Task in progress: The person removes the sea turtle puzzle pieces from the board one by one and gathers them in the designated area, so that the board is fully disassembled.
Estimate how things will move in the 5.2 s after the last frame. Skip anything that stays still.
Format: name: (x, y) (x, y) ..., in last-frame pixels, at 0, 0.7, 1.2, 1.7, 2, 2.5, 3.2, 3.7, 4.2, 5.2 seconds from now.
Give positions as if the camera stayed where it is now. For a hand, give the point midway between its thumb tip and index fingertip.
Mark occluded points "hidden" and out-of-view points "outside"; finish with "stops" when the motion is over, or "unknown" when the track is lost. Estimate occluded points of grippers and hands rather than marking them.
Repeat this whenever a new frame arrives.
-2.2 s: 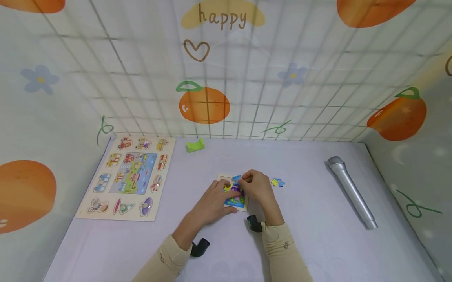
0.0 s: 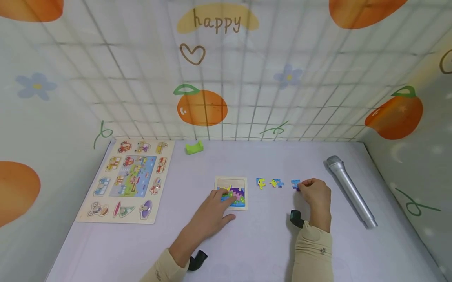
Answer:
blue and yellow edge puzzle piece: hidden (222, 191) (222, 191) (221, 191) (222, 191) (221, 191) (222, 188) (236, 188) (256, 193) (262, 197)
left hand: (235, 207) (233, 212) (217, 186) (220, 188) stops
right hand: (299, 186) (288, 178) (240, 180) (221, 190) (222, 190) (223, 189) (224, 186) (238, 185) (257, 190) (263, 193)

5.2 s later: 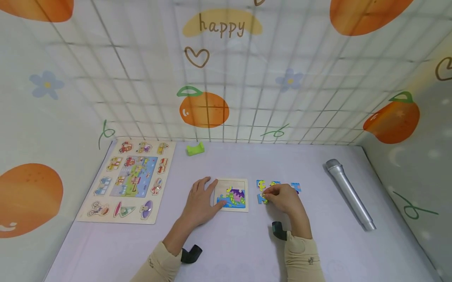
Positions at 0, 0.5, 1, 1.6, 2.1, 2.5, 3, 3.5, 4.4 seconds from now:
right hand: (263, 195) (263, 195) (264, 197) (264, 193) (244, 188) (229, 190) (228, 190) (228, 189) (234, 185)

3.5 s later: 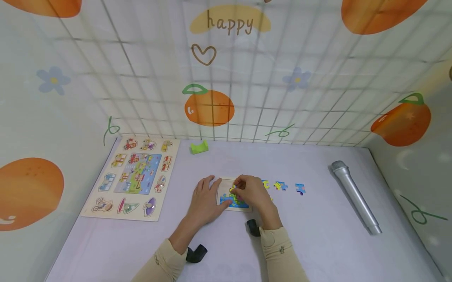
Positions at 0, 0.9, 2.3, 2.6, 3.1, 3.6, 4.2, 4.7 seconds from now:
yellow, green and purple center puzzle piece: (234, 193) (237, 191) (280, 200) (281, 201) stops
right hand: (231, 189) (238, 184) (282, 195) (282, 195) (282, 196) (282, 197) (283, 195) (269, 188)

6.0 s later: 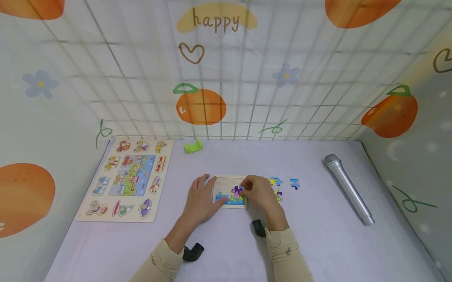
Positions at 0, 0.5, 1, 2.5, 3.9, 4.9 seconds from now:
purple edge puzzle piece: (238, 191) (237, 192) (237, 192) (238, 192) (237, 192) (276, 189)
right hand: (240, 190) (241, 190) (241, 190) (241, 189) (240, 189) (277, 184)

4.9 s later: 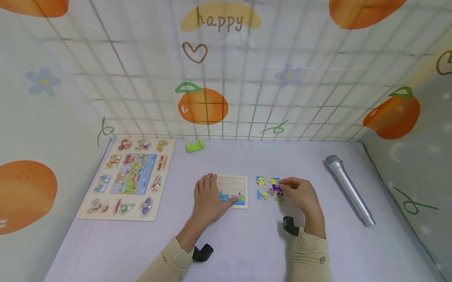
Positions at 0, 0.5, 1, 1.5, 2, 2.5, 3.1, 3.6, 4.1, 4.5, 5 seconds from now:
purple edge puzzle piece: (277, 189) (297, 195) (296, 198) stops
right hand: (278, 185) (299, 192) (299, 195) (301, 196) (300, 196) (300, 197) (298, 194) (255, 184) (224, 194) (220, 196) (220, 196)

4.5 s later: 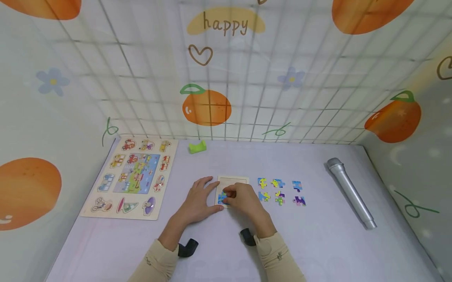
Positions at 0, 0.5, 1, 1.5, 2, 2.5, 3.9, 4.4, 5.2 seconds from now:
blue corner puzzle piece: (222, 199) (223, 198) (223, 198) (223, 198) (223, 198) (227, 196) (266, 211) stops
right hand: (222, 196) (222, 197) (222, 196) (223, 194) (223, 193) (228, 191) (267, 206) stops

